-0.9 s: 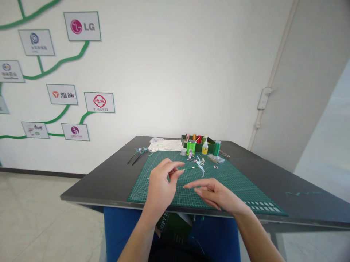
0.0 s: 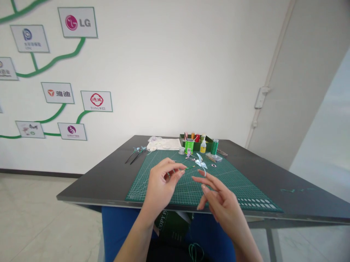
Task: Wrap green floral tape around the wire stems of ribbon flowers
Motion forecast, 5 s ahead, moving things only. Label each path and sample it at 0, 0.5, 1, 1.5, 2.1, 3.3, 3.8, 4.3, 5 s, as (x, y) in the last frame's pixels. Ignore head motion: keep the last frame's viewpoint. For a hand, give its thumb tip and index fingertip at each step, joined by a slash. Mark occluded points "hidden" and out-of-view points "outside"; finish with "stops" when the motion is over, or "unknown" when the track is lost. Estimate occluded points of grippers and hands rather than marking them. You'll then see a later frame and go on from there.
light blue ribbon flower on wire stem: (194, 165) (193, 166) (197, 170) (201, 178) (192, 166) (198, 172) (188, 163) (187, 161) (195, 167)
thin green floral tape strand: (194, 182) (183, 180) (193, 192) (186, 141) (182, 183) (181, 143) (179, 172) (202, 169) (193, 192)
left hand: (182, 170)/(188, 172) (180, 169)/(187, 170) (181, 169)/(186, 174) (186, 173)/(192, 179) (177, 165)/(182, 169) (182, 169)/(189, 175) (173, 164)/(180, 167) (176, 167)/(181, 168) (183, 172)/(189, 173)
right hand: (202, 184)/(199, 172) (191, 190)/(179, 181) (210, 201)/(192, 200) (194, 134)/(183, 135) (188, 187)/(180, 189) (187, 137)/(178, 138) (186, 174)/(178, 175) (208, 172)/(203, 170) (188, 184)/(180, 174)

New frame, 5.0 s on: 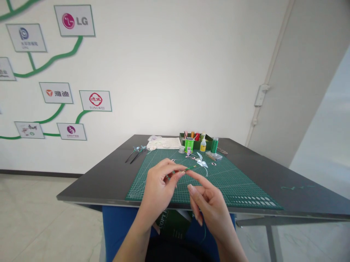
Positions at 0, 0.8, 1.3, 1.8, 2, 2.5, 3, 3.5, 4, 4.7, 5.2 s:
light blue ribbon flower on wire stem: (195, 166) (195, 167) (189, 161) (191, 164) (191, 165) (192, 166) (195, 173) (204, 182) (195, 170) (194, 170) (200, 176)
thin green floral tape strand: (192, 191) (190, 186) (190, 188) (191, 188) (190, 191) (190, 196) (194, 196) (190, 153) (183, 177) (191, 209) (187, 154)
left hand: (182, 170)/(189, 172) (180, 170)/(185, 175) (177, 167)/(184, 171) (179, 169)/(184, 175) (179, 169)/(183, 175) (177, 169)/(182, 174) (181, 172)/(185, 177) (187, 178)/(191, 184) (179, 168)/(185, 174) (179, 167)/(184, 172) (182, 172)/(189, 178)
right hand: (187, 183)/(180, 173) (194, 190)/(181, 185) (197, 192)/(184, 189) (198, 192)/(184, 189) (196, 194)/(182, 190) (196, 199)/(183, 195) (207, 198)/(189, 200) (198, 148)/(186, 149) (189, 180)/(181, 181) (206, 209)/(189, 214) (199, 154)/(184, 151)

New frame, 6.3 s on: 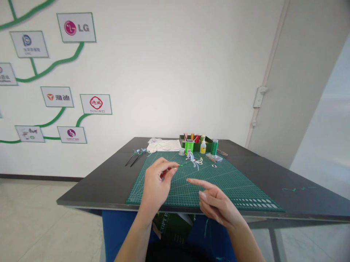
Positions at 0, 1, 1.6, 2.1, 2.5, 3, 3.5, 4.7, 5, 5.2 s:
light blue ribbon flower on wire stem: (186, 162) (192, 167) (193, 171) (198, 177) (202, 184) (191, 171) (189, 172) (196, 176) (189, 165) (191, 165)
thin green floral tape strand: (187, 180) (186, 187) (187, 190) (191, 182) (188, 156) (180, 177) (185, 217) (182, 166) (180, 185) (183, 186)
left hand: (175, 167)/(181, 169) (176, 170)/(185, 171) (178, 172)/(183, 177) (180, 175)/(186, 181) (184, 180)/(190, 186) (174, 172)/(180, 176) (174, 171)/(179, 175) (178, 173)/(185, 180) (172, 168)/(180, 169) (176, 169)/(182, 172)
right hand: (197, 192)/(183, 184) (185, 186)/(179, 174) (190, 190)/(179, 191) (202, 184)/(187, 185) (198, 153)/(186, 153) (184, 180)/(178, 182) (194, 219)/(181, 226) (190, 165)/(180, 166) (189, 192)/(177, 188) (194, 196)/(181, 190)

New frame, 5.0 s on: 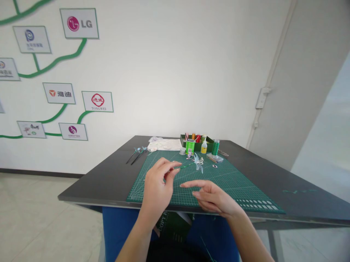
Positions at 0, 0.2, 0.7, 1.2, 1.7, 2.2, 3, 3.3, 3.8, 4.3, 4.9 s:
light blue ribbon flower on wire stem: (191, 164) (193, 165) (192, 165) (196, 170) (201, 174) (200, 173) (203, 172) (203, 174) (202, 174) (202, 182) (207, 185)
thin green floral tape strand: (182, 184) (185, 185) (203, 196) (188, 190) (194, 190) (195, 190) (196, 189) (196, 190) (193, 197) (197, 190) (187, 158)
left hand: (174, 167)/(182, 168) (178, 168)/(184, 171) (178, 169)/(185, 172) (180, 173)/(189, 173) (185, 176)/(190, 181) (187, 178)/(190, 185) (190, 178)/(192, 183) (190, 178)/(191, 184) (187, 175)/(190, 182) (188, 180)/(191, 188) (190, 181)/(194, 191)
right hand: (191, 191)/(178, 187) (195, 195)/(182, 189) (202, 180)/(205, 173) (186, 188)/(182, 176) (195, 189)/(185, 185) (198, 192)/(187, 187) (199, 191)/(188, 186) (201, 194)/(189, 189) (199, 200)/(188, 196) (211, 193)/(195, 194) (192, 155)/(183, 154)

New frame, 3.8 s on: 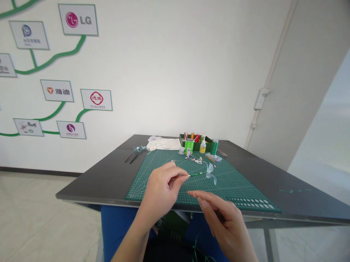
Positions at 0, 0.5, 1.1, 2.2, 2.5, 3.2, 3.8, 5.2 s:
light blue ribbon flower on wire stem: (201, 173) (201, 181) (206, 184) (198, 174) (202, 178) (199, 171) (189, 158) (164, 145)
thin green floral tape strand: (192, 195) (196, 188) (186, 157) (191, 187) (188, 157) (183, 167) (195, 175) (250, 172)
left hand: (186, 174)/(189, 181) (186, 179)/(190, 187) (189, 180)/(192, 189) (183, 174)/(188, 179) (186, 177)/(191, 182) (183, 172)/(187, 180) (179, 165)/(184, 168) (161, 153)/(161, 151)
right hand: (198, 199)/(187, 194) (210, 192)/(194, 193) (191, 154)/(182, 153) (213, 202)/(191, 194) (203, 161)/(184, 154) (191, 170)/(180, 167) (204, 190)/(190, 180) (249, 148)/(253, 145)

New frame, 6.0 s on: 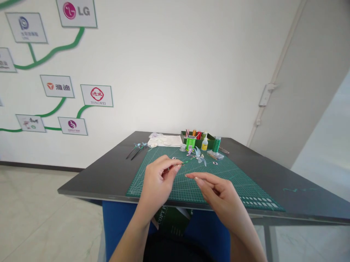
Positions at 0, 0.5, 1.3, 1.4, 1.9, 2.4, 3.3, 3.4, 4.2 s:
light blue ribbon flower on wire stem: (191, 159) (193, 163) (207, 179) (209, 181) (192, 162) (201, 172) (194, 165) (193, 163) (196, 164)
thin green floral tape strand: (187, 175) (187, 180) (189, 150) (189, 149) (183, 182) (195, 209) (184, 170) (184, 177) (197, 194)
left hand: (178, 164)/(186, 167) (180, 167)/(185, 171) (191, 178)/(195, 186) (192, 178)/(196, 186) (176, 165)/(181, 172) (185, 172)/(189, 179) (179, 166)/(183, 173) (178, 165)/(183, 172) (183, 168)/(188, 172)
right hand: (192, 177)/(183, 179) (194, 184)/(183, 186) (201, 146)/(187, 145) (199, 144)/(185, 143) (192, 185)/(182, 187) (217, 215)/(198, 217) (196, 174)/(182, 174) (195, 180)/(182, 180) (203, 167)/(204, 170)

